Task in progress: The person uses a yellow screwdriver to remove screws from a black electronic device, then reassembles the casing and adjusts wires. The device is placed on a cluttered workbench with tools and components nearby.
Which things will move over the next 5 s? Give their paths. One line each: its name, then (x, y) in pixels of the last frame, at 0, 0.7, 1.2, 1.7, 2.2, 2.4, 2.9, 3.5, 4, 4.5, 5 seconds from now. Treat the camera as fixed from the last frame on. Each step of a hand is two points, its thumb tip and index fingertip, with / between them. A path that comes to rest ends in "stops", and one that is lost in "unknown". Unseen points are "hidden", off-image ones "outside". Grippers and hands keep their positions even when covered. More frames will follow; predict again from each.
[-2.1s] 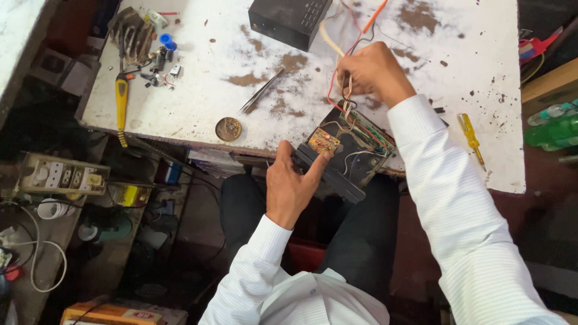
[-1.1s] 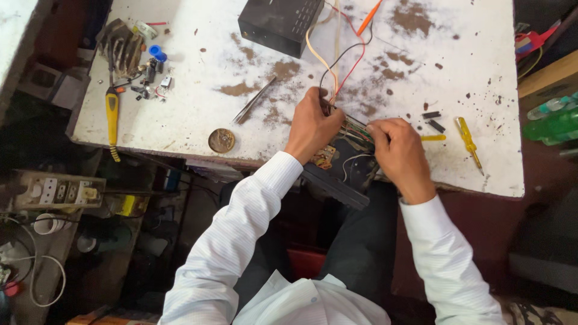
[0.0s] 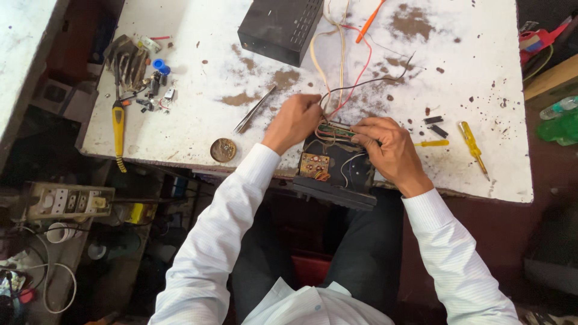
black vented metal cover: (280, 27) (280, 27) (280, 27) (280, 27) (280, 27) (280, 27) (281, 28) (273, 6) (265, 14) (315, 63) (383, 131)
electronic device chassis with circuit boards and wires: (337, 164) (340, 164) (350, 168) (350, 155) (348, 149) (347, 148) (343, 145) (333, 143) (334, 148) stops
left hand: (316, 108)/(318, 112) (322, 114)/(325, 111) (322, 130)/(328, 123) (316, 123)/(322, 115) (319, 127)/(320, 111) (316, 128)/(323, 110) (311, 126)/(318, 105) (308, 129)/(316, 107) (311, 128)/(313, 111) (303, 125)/(311, 113) (310, 120)/(316, 109)
right hand: (357, 136)/(354, 128) (357, 137)/(353, 130) (358, 137)/(355, 130) (357, 123)/(353, 118) (357, 101)/(358, 101) (299, 45)/(314, 16) (283, 62)/outside (267, 36)/outside (226, 27)/outside (268, 45)/(297, 7) (367, 146)/(401, 105)

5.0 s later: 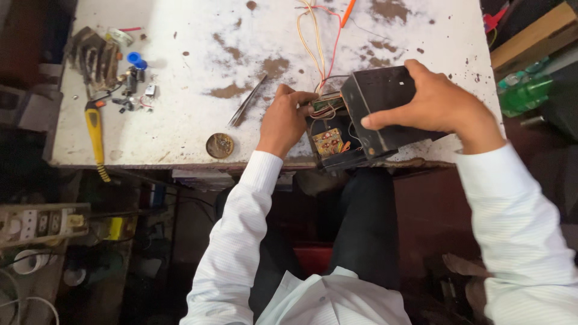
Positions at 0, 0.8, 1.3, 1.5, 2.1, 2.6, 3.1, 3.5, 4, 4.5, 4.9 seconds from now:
black vented metal cover: (390, 110) (352, 113) (353, 118) (352, 120) (351, 121) (353, 125) (361, 111) (347, 90) (351, 97) (363, 98) (381, 105)
electronic device chassis with circuit boards and wires: (338, 134) (352, 156) (354, 160) (352, 161) (353, 136) (355, 139) (363, 123) (348, 98) (351, 103) (363, 102) (380, 105)
left hand: (311, 108)/(315, 96) (299, 103)/(316, 99) (303, 100)/(312, 110) (300, 96)/(310, 95) (335, 155)/(308, 132) (326, 146)/(311, 141) (333, 143)/(322, 122) (324, 91)/(318, 82) (326, 87)/(307, 84) (340, 102)/(316, 80) (362, 114)/(338, 72)
right hand: (377, 127)/(401, 84) (327, 131)/(376, 67) (324, 134)/(375, 72) (323, 141)/(374, 71) (382, 133)/(387, 131) (388, 138)/(378, 141) (404, 113)/(405, 102) (390, 86)/(384, 66) (385, 95)/(371, 88) (391, 105)/(388, 79) (403, 119)/(414, 72)

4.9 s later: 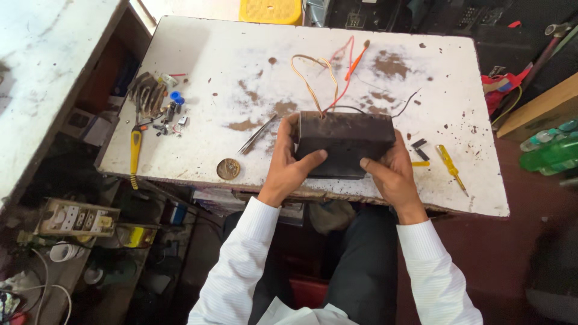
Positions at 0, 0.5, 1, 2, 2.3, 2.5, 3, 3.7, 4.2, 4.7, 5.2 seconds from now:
black vented metal cover: (343, 146) (344, 151) (354, 150) (346, 150) (344, 144) (345, 144) (345, 144) (344, 143) stops
electronic device chassis with circuit boards and wires: (343, 146) (344, 151) (354, 150) (346, 150) (344, 144) (345, 144) (345, 144) (344, 143) stops
left hand: (326, 152)/(309, 117) (318, 129)/(319, 122) (323, 130)/(319, 111) (323, 124)/(320, 118) (318, 115)/(318, 110) (315, 113)/(314, 98) (314, 112)/(320, 104) (315, 99)/(320, 97) (314, 101)/(322, 95) (312, 97)/(317, 88) (314, 96)/(319, 86)
right hand: (364, 160)/(375, 122) (385, 127)/(371, 123) (401, 98)/(387, 115) (384, 118)/(371, 116) (385, 112)/(371, 116) (386, 111)/(367, 114) (394, 115)/(367, 112) (362, 178)/(366, 140) (362, 175)/(399, 130) (353, 182)/(388, 126) (347, 180)/(385, 130)

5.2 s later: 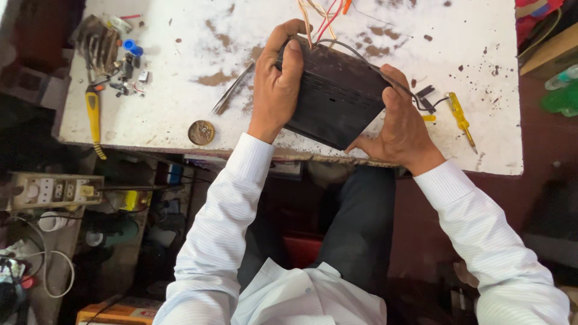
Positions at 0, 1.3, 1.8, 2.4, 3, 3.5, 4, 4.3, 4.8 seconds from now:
black vented metal cover: (334, 97) (315, 104) (309, 104) (306, 101) (310, 99) (312, 99) (311, 100) (310, 100) (298, 128)
electronic device chassis with circuit boards and wires: (334, 97) (320, 106) (315, 107) (312, 105) (317, 103) (320, 102) (317, 103) (316, 104) (303, 130)
left hand: (295, 42)/(303, 25) (253, 90)/(244, 80) (358, 145)/(318, 75) (355, 141)/(319, 77) (361, 140)/(322, 77) (365, 139)/(327, 80) (363, 143)/(328, 82) (361, 146)/(328, 83) (349, 172)/(312, 112)
right hand: (342, 143)/(387, 85) (330, 125)/(358, 86) (342, 143)/(361, 109) (391, 111)/(394, 107) (390, 119)/(379, 115) (361, 102)/(360, 96) (348, 107)/(348, 95) (350, 105)/(351, 98) (352, 128)/(352, 121)

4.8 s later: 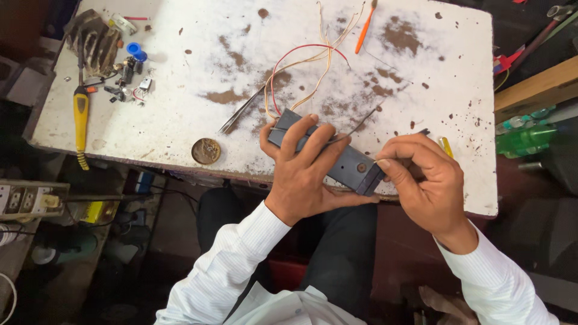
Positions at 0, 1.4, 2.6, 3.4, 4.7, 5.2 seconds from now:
black vented metal cover: (327, 155) (327, 156) (331, 160) (342, 136) (325, 175) (323, 177)
electronic device chassis with circuit boards and wires: (332, 158) (332, 159) (336, 162) (348, 138) (330, 169) (326, 173)
left hand: (375, 202)/(343, 142) (363, 187)/(344, 135) (396, 196)/(348, 149) (396, 163)/(361, 124) (305, 203)/(288, 125) (314, 209)/(287, 136)
right hand: (383, 161)/(382, 155) (397, 144)/(394, 137) (404, 140)/(394, 134) (389, 124)/(390, 124) (330, 205)/(354, 180) (323, 217)/(337, 197)

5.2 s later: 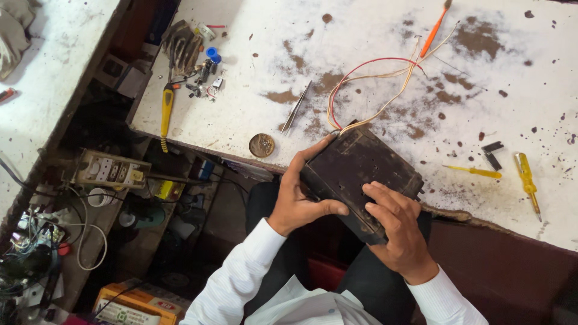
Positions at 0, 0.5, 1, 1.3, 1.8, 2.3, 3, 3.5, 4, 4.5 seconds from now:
black vented metal cover: (359, 184) (343, 183) (344, 188) (345, 185) (350, 183) (346, 177) (380, 138) (385, 142) (385, 117) (394, 140)
electronic device chassis with circuit boards and wires: (363, 181) (347, 181) (348, 187) (350, 184) (357, 185) (348, 177) (384, 138) (390, 143) (389, 118) (399, 145)
left hand: (346, 214)/(327, 142) (326, 180)/(301, 159) (331, 182)/(303, 153) (336, 186)/(305, 154) (342, 194)/(321, 156) (335, 174)/(311, 150) (371, 145)/(340, 93) (376, 176)/(360, 99) (371, 139)/(338, 85) (367, 186)/(361, 90)
right hand: (357, 224)/(371, 206) (359, 224)/(355, 205) (353, 126)/(348, 123) (359, 113)/(361, 116) (366, 103)/(366, 110) (374, 172)/(390, 139) (382, 170)/(427, 128) (381, 163)/(426, 121) (415, 109)/(425, 92) (436, 118)/(420, 133)

